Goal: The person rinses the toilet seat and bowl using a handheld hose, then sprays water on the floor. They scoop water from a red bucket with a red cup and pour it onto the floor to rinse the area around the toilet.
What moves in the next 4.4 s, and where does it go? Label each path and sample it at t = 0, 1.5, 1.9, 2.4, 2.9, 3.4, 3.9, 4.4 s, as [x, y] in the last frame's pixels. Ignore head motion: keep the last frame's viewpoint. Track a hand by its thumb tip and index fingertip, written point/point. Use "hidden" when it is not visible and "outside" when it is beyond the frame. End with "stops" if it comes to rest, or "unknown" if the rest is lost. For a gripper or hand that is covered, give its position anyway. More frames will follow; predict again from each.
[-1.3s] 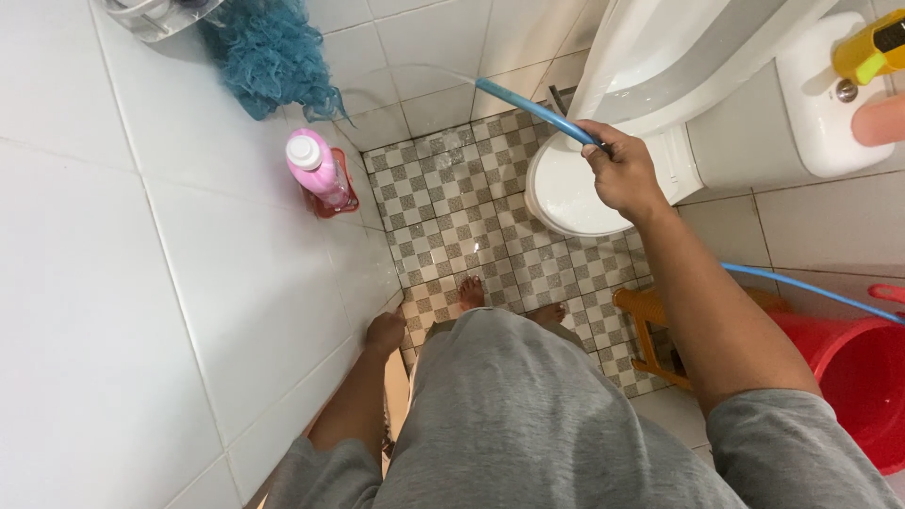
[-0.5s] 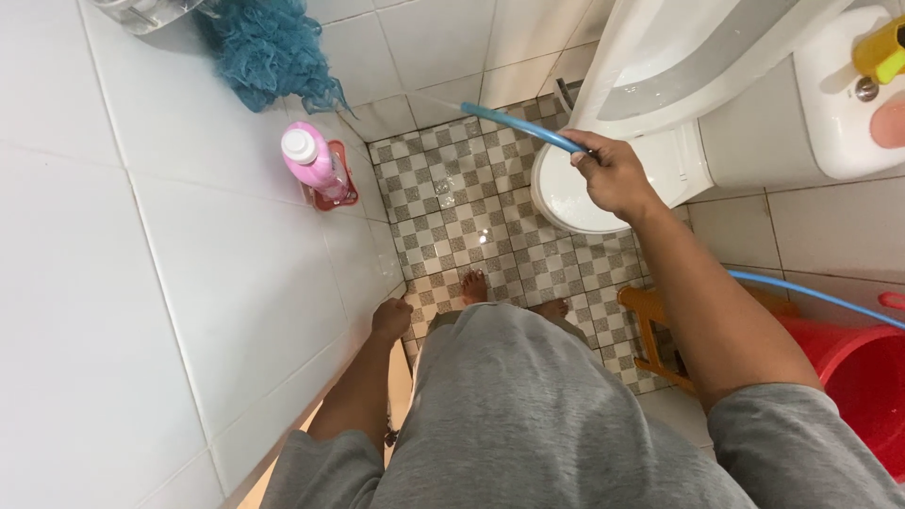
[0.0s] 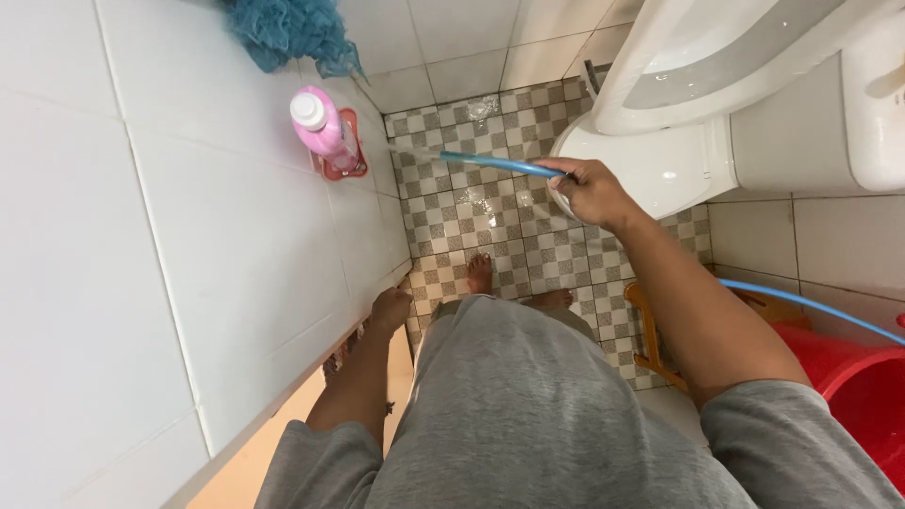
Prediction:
blue water hose: [537, 170] [544, 181] [590, 143] [644, 165] [776, 326] [774, 312] [852, 381] outside
left hand: [413, 298]/[411, 299] [405, 286]/[405, 287] [413, 278]/[411, 278] [430, 252]/[428, 251] [459, 247]/[453, 246] [496, 244]/[489, 254] [576, 245]/[563, 240] [596, 233]/[583, 228]
right hand: [552, 179]/[533, 162] [559, 197]/[542, 178] [598, 158]/[591, 133] [648, 186]/[651, 158] [709, 265]/[714, 244] [862, 273]/[887, 261] outside outside

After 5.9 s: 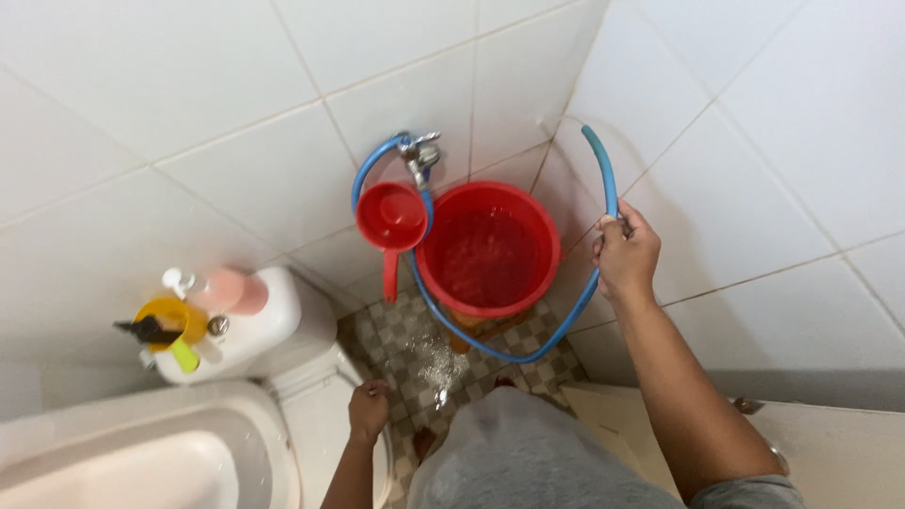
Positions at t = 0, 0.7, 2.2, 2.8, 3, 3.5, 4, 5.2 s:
blue water hose: [544, 349] [570, 291] [548, 309] [552, 320] [552, 329] [544, 354] [547, 359] [478, 365]
pale gray door with metal knob: [792, 452] [792, 452] [792, 452] [792, 452] [792, 452] [792, 452] [792, 452] outside
left hand: [381, 388]/[391, 384] [349, 301]/[354, 294] [334, 348]/[340, 344] [332, 367]/[338, 360] [332, 374]/[339, 367] [341, 383]/[348, 376] [407, 361]/[406, 355] [548, 345]/[556, 359]
right hand: [605, 218]/[619, 197] [801, 72]/[851, 15] [792, 52]/outside [732, 87]/[760, 43] [699, 129]/[722, 96] [620, 190]/[628, 169] [611, 226]/[620, 210] [614, 437]/[611, 442]

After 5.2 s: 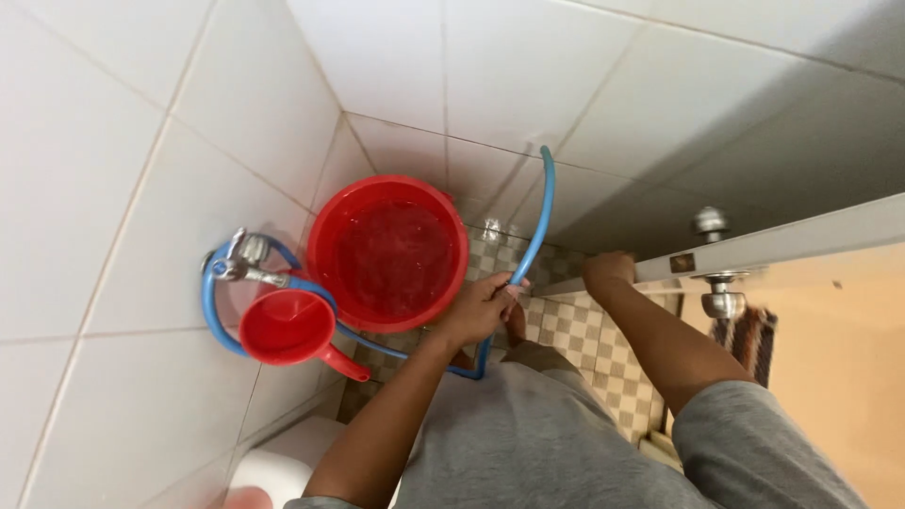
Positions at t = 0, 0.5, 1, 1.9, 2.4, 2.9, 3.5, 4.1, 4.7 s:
blue water hose: [482, 356] [499, 376] [552, 348] [737, 318] [705, 310] [692, 316] [671, 306] [654, 310] [639, 307]
pale gray door with metal knob: [756, 252] [870, 367] outside outside outside outside outside outside outside
left hand: [511, 286]/[526, 289] [564, 322]/[580, 320] [646, 317]/[664, 313] [717, 330]/[732, 324] [679, 320]/[690, 315] [672, 326]/[681, 323] [653, 321]/[658, 320] [644, 328]/[648, 327] [628, 328]/[632, 324]
right hand: [602, 277]/[603, 281] [633, 371]/[637, 373] [686, 432]/[686, 432] [713, 466]/[715, 457] [721, 462]/[723, 458] [733, 459]/[733, 461] [745, 457]/[747, 469] stops

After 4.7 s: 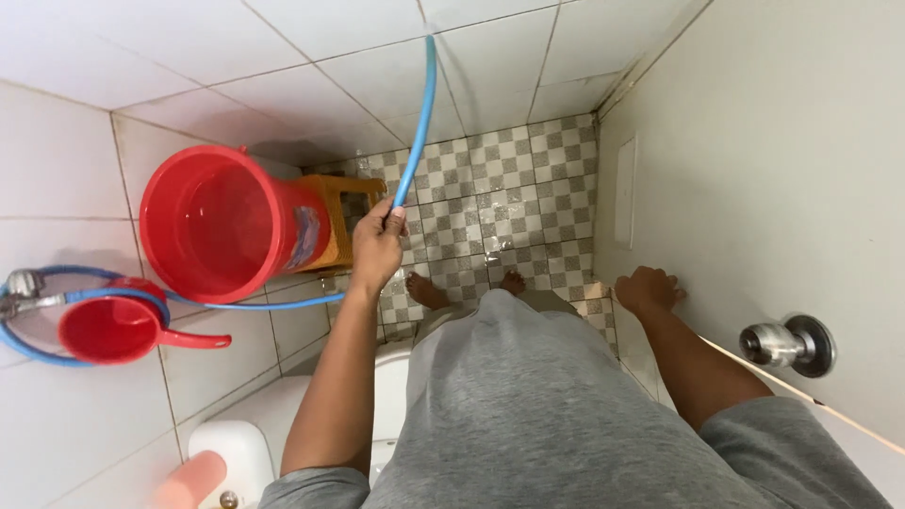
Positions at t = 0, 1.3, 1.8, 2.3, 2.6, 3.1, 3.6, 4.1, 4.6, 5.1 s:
blue water hose: [404, 184] [324, 197] [390, 195] [382, 198] [310, 206] [171, 300] [17, 331] outside outside [94, 376]
red plastic dipper cup: [115, 327] [115, 327] [115, 327] [115, 327] [115, 327] [115, 327] [115, 327] [115, 327] [130, 309] [117, 332]
pale gray door with metal knob: [771, 219] [721, 211] [723, 207] [612, 202] stops
left hand: [397, 210]/[407, 204] [328, 216]/[336, 203] [381, 222]/[392, 206] [376, 225]/[382, 213] [307, 238]/[317, 227] [194, 349]/[194, 340] [23, 434]/[19, 437] outside [0, 282]/outside [35, 367]/[19, 383]
right hand: [627, 281]/[637, 292] [614, 262]/[630, 269] [615, 265]/[629, 273] [541, 234]/[541, 204] [353, 180]/[319, 135] [143, 234]/[135, 231] [93, 175]/[104, 182] [209, 280]/[222, 280] [187, 335]/[203, 328] [224, 355]/[222, 361]

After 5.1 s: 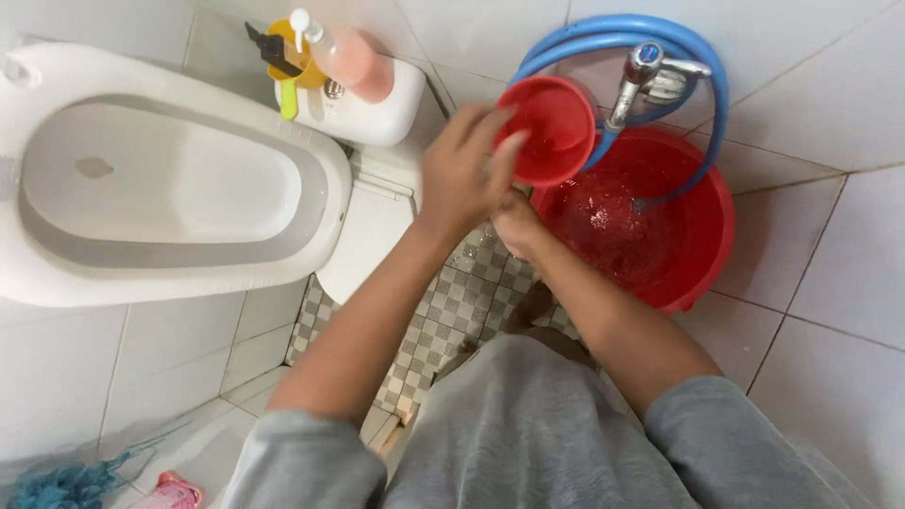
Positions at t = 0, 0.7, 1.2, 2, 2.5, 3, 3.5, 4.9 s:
red plastic dipper cup: [544, 131] [636, 216] [632, 203] [631, 222] [305, 312] [152, 308] hidden [219, 271]
left hand: [524, 133]/[515, 106] [408, 421]/[411, 433] [408, 424]/[414, 421] [380, 490]/[386, 485] [370, 503]/[370, 505] outside outside [326, 483]/[320, 493]
right hand: [468, 208]/[465, 197] [632, 285]/[641, 277] [633, 260]/[651, 239] [675, 285]/[682, 290] [362, 329]/[362, 330] [195, 321]/[203, 310] [199, 318]/[176, 318] [301, 301]/[285, 287]

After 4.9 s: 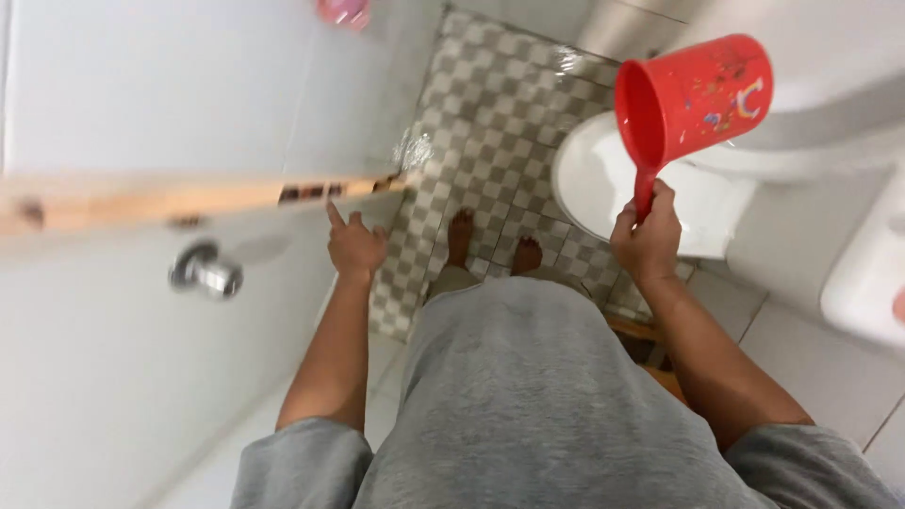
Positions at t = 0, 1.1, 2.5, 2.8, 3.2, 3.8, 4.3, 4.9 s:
red plastic dipper cup: [690, 102] outside [693, 322] [577, 123] outside outside [796, 426] [700, 497]
pale gray door with metal knob: [141, 346] [462, 336] hidden [368, 236] [348, 231] [356, 225] hidden hidden
left hand: [378, 231]/[357, 218] [548, 270]/[546, 249] [473, 195]/[465, 208] [408, 175]/[401, 180] [399, 176]/[398, 185] [407, 175]/[400, 185] [468, 166]/[460, 169] [581, 256]/[573, 244]
right hand: [630, 206]/[650, 182] [656, 491]/[661, 499] [649, 397]/[653, 390] [581, 168]/[571, 172] [511, 20]/[532, 7] [616, 40]/outside [674, 394]/[703, 406] [657, 476]/[651, 484]

